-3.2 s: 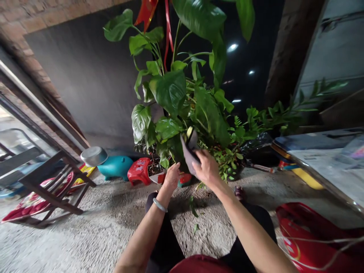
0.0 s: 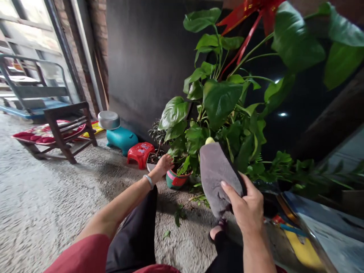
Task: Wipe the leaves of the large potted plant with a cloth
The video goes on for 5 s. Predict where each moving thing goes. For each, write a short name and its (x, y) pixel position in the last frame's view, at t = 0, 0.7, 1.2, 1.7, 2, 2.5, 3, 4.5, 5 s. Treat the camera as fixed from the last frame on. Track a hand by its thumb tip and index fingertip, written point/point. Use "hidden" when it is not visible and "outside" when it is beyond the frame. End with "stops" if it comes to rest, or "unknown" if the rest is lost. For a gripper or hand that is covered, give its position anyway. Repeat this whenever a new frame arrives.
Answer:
gray and yellow cloth: (219, 178) (185, 148) (185, 174) (182, 168) (200, 132) (205, 210) (354, 173) (246, 211) (243, 171)
left hand: (173, 154)/(172, 157) (178, 158)/(175, 158) (168, 135)/(168, 136) (177, 147)/(175, 146) (177, 148)/(176, 145) (196, 149)/(195, 144) (244, 138)/(240, 136) (234, 145)/(230, 135) (217, 148)/(217, 147)
right hand: (223, 179)/(227, 172) (189, 159)/(190, 151) (194, 171)/(198, 163) (189, 160)/(190, 151) (198, 144)/(202, 134) (213, 209)/(216, 203) (300, 182)/(322, 172) (258, 211)/(253, 201) (254, 172)/(254, 163)

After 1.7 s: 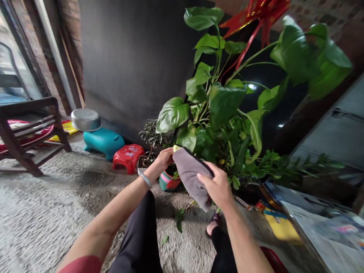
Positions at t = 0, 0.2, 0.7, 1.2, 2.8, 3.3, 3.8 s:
gray and yellow cloth: (192, 176) (210, 137) (215, 215) (359, 176) (258, 212) (248, 173) (228, 193)
left hand: (178, 151)/(176, 150) (179, 152)/(177, 149) (206, 156)/(202, 149) (249, 142)/(246, 140) (239, 148)/(234, 138) (219, 150)/(220, 150) (219, 162)/(218, 161)
right hand: (200, 167)/(198, 156) (210, 150)/(212, 139) (225, 213)/(223, 205) (316, 185)/(331, 175) (269, 211)/(261, 200) (259, 173)/(256, 164) (233, 189)/(231, 181)

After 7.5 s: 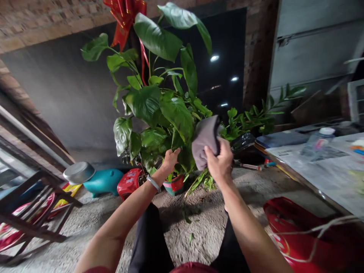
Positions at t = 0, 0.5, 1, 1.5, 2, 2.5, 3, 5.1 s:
gray and yellow cloth: (206, 141) (241, 173) (196, 181) (193, 188) (194, 184) (204, 205) (156, 154) (154, 171)
left hand: (182, 147)/(179, 150) (180, 149)/(180, 151) (184, 149)/(181, 152) (183, 150)/(180, 153) (185, 153)/(183, 157) (152, 144)/(149, 144) (154, 147)/(152, 152) (143, 162)/(142, 164)
right hand: (207, 151)/(209, 142) (243, 175)/(242, 178) (201, 171)/(203, 169) (198, 180)/(196, 176) (199, 179)/(201, 176) (205, 194)/(208, 193) (160, 155)/(159, 148) (152, 158)/(146, 155)

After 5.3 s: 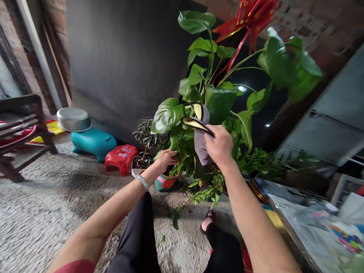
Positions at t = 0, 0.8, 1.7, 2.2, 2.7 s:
gray and yellow cloth: (201, 135) (228, 126) (186, 182) (228, 184) (226, 178)
left hand: (180, 151)/(176, 153) (170, 139)/(167, 138) (170, 155)/(167, 155) (208, 169)/(205, 169) (194, 163)/(194, 164)
right hand: (206, 137)/(201, 129) (230, 134)/(231, 128) (197, 179)/(190, 173) (236, 184)/(234, 178) (231, 174)/(230, 175)

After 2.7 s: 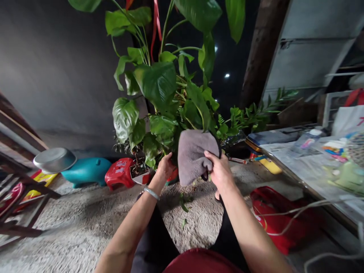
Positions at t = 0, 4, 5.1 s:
gray and yellow cloth: (197, 155) (209, 190) (198, 202)
left hand: (173, 152)/(174, 152) (203, 167)/(200, 169) (191, 192)/(190, 193)
right hand: (199, 149)/(201, 149) (213, 182)/(210, 179) (202, 195)/(196, 192)

